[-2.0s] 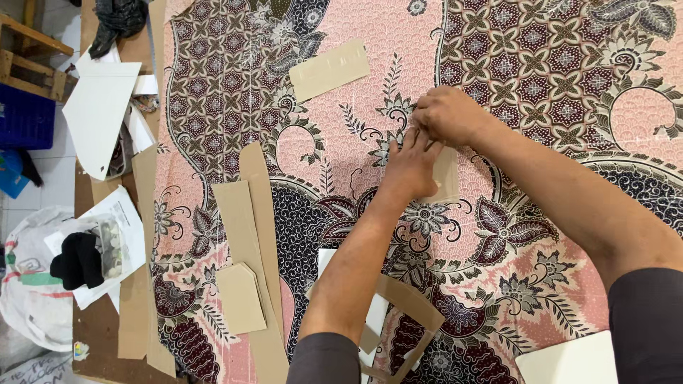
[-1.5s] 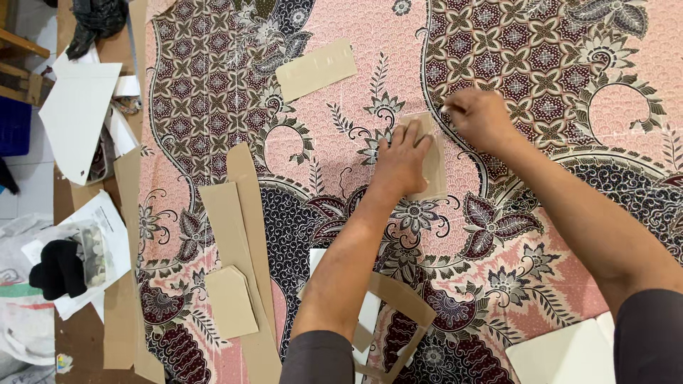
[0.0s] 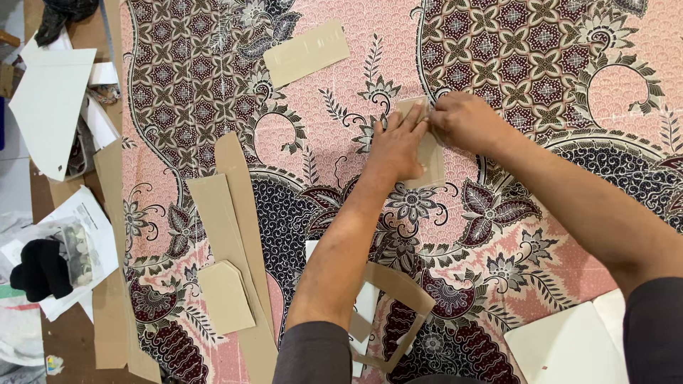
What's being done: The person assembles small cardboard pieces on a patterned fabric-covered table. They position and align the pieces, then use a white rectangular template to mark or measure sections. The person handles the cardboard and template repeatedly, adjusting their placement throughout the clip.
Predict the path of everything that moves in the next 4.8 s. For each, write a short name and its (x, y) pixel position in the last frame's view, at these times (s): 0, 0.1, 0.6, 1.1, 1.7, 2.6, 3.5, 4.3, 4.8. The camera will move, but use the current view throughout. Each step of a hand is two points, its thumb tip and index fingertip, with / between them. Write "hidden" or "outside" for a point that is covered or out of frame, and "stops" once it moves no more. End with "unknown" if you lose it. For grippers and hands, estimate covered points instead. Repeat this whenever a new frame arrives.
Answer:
notched brown cardboard pattern piece: (425, 145) (426, 145) (426, 142) (426, 140) (427, 140) (432, 147) (438, 153) (429, 127) (423, 118)
small white tailor's chalk: (430, 110) (441, 110) (441, 115) (432, 144) (422, 180) (453, 188) (434, 203) (421, 171) (413, 153)
left hand: (419, 175)/(426, 123) (417, 176)/(427, 123) (418, 170)/(430, 119) (420, 171)/(435, 122) (421, 178)/(437, 126) (429, 183)/(440, 129) (424, 165)/(445, 135) (463, 187)/(455, 161) (417, 168)/(436, 153)
right hand: (432, 125)/(444, 126) (450, 125)/(454, 122) (449, 118)/(448, 120) (444, 168)/(452, 173) (433, 197)/(420, 186) (463, 192)/(455, 185) (437, 206)/(436, 201) (423, 162)/(419, 159) (419, 150)/(417, 149)

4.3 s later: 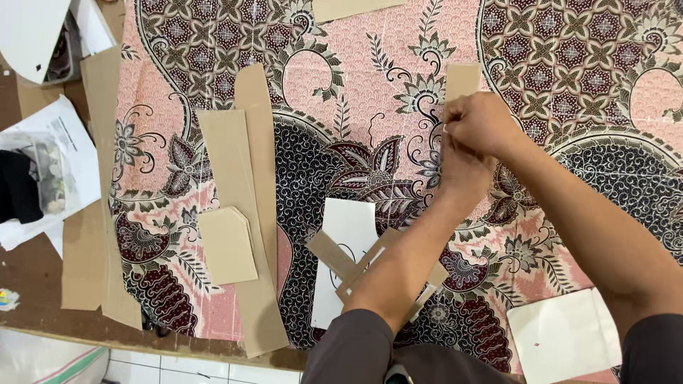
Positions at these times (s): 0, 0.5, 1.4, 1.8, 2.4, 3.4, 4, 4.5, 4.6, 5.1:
notched brown cardboard pattern piece: (462, 91) (463, 78) (471, 83) (474, 84) (475, 103) (473, 68) (475, 95) (464, 85) (466, 83) (451, 99)
small white tailor's chalk: (450, 136) (441, 117) hidden hidden (473, 137) hidden (497, 42) (481, 117) (480, 114) (498, 116)
left hand: (487, 158)/(482, 131) (447, 132)/(466, 119) (437, 101)/(459, 80) (453, 101)/(462, 93) (446, 104)/(460, 90) (454, 147)/(453, 140) (452, 147)/(455, 136) (458, 120)/(444, 110) (460, 121)/(444, 109) (438, 121)/(430, 120)
right hand: (453, 127)/(449, 123) (449, 113)/(445, 112) (466, 108)/(463, 109) (462, 112)/(459, 112) (478, 140)/(475, 140) (459, 94)/(454, 95) (502, 44)/(500, 48) (482, 115)/(484, 114) (480, 116)/(482, 114) (500, 116)/(499, 113)

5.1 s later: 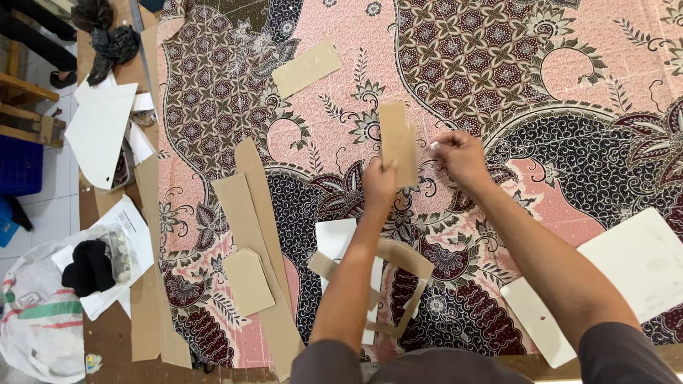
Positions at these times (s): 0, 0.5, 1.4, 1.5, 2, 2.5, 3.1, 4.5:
notched brown cardboard pattern piece: (398, 144) (416, 257) (414, 268) (416, 271) (427, 280) (432, 292) outside outside
white folding rectangular template: (603, 283) (603, 283) (603, 283) (603, 283) (603, 283) (603, 283) (603, 283) outside
small white tailor's chalk: (434, 146) (423, 109) (427, 92) (443, 110) (510, 268) hidden hidden hidden
left hand: (393, 163)/(389, 164) (405, 273)/(402, 267) (404, 272)/(400, 270) (404, 271)/(399, 269) (404, 265)/(401, 263) (402, 268)/(397, 267) (486, 322)/(483, 328) (529, 289)/(509, 256)
right hand: (436, 146)/(434, 143) (425, 111)/(424, 112) (433, 94)/(431, 95) (446, 112)/(448, 117) (514, 268)/(509, 264) (552, 317)/(546, 315) (544, 371)/(538, 363) outside

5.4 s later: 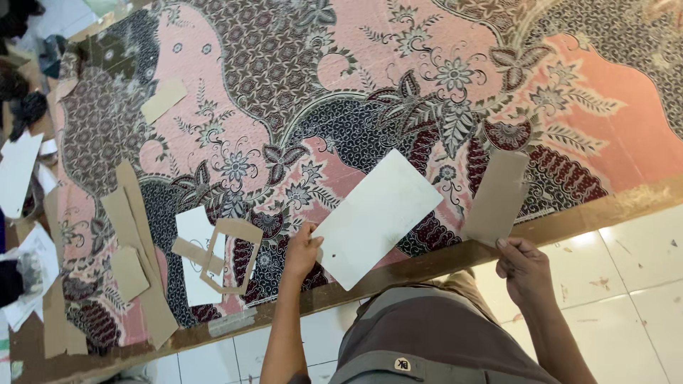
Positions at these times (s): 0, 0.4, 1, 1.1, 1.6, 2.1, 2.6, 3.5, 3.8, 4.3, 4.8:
notched brown cardboard pattern piece: (497, 197) (498, 180) (549, 185) (545, 184) (510, 184) outside stops
white folding rectangular template: (376, 219) (352, 214) (395, 189) (403, 185) (434, 197) (538, 319) (631, 278) (576, 153) (614, 131) (610, 122) (598, 127)
left hand: (323, 238)/(317, 232) (316, 249)/(314, 244) (378, 226)/(373, 210) (386, 220)/(381, 205) (403, 230)/(400, 217) (473, 284)/(482, 262) (523, 234)/(536, 221) (485, 166)/(486, 159) (524, 151)/(512, 156) (525, 150)/(509, 151) (510, 159)/(500, 159)
right hand: (504, 243)/(502, 243) (509, 224)/(508, 225) (502, 225)/(499, 229) (497, 221)/(493, 226) (474, 215)/(470, 224) (616, 303)/(575, 305) outside (634, 189)/(641, 189) outside (673, 145)/outside (671, 142)/(679, 152)

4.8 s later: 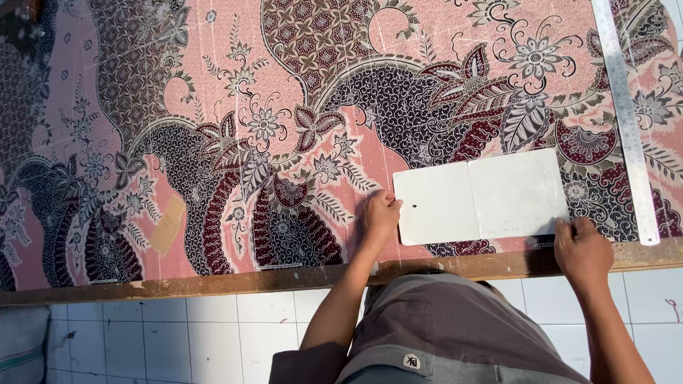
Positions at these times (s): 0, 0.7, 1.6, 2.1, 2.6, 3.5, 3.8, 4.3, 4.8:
white folding rectangular template: (479, 196) (476, 200) (435, 206) (435, 206) (437, 210) (438, 209) (439, 210) (461, 210) (461, 208)
left hand: (401, 201)/(394, 198) (398, 201)/(391, 198) (365, 214)/(357, 207) (363, 217)/(356, 208) (367, 221)/(357, 209) (368, 218)/(361, 211) (371, 217)/(362, 210) (387, 214)/(378, 209) (386, 214)/(378, 210)
right hand: (559, 221)/(569, 232) (555, 227)/(567, 235) (508, 228)/(520, 232) (510, 225)/(517, 231) (512, 229)/(519, 233) (513, 231)/(518, 233) (514, 231)/(520, 232) (539, 236)/(544, 242) (540, 232)/(546, 237)

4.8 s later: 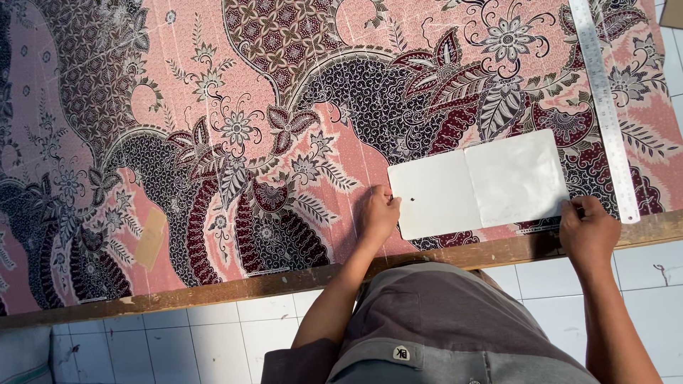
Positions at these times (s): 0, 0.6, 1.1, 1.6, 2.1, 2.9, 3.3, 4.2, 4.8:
white folding rectangular template: (477, 185) (479, 184) (475, 184) (465, 186) (466, 184) (477, 191) (511, 188) stops
small white tailor's chalk: hidden hidden hidden hidden hidden hidden hidden (539, 234) (521, 223)
left hand: (399, 199)/(391, 195) (400, 197)/(392, 196) (397, 197)/(390, 197) (386, 200)/(379, 199) (382, 198)/(375, 197) (387, 201)/(381, 197) (395, 211)/(392, 200) (413, 222)/(401, 198) (436, 213)/(426, 186)
right hand: (565, 203)/(571, 207) (566, 205)/(572, 211) (564, 204)/(570, 209) (549, 203)/(555, 205) (542, 199)/(547, 203) (570, 210)/(575, 208) (605, 222)/(614, 218) (541, 236)/(549, 233) (528, 225)/(525, 220)

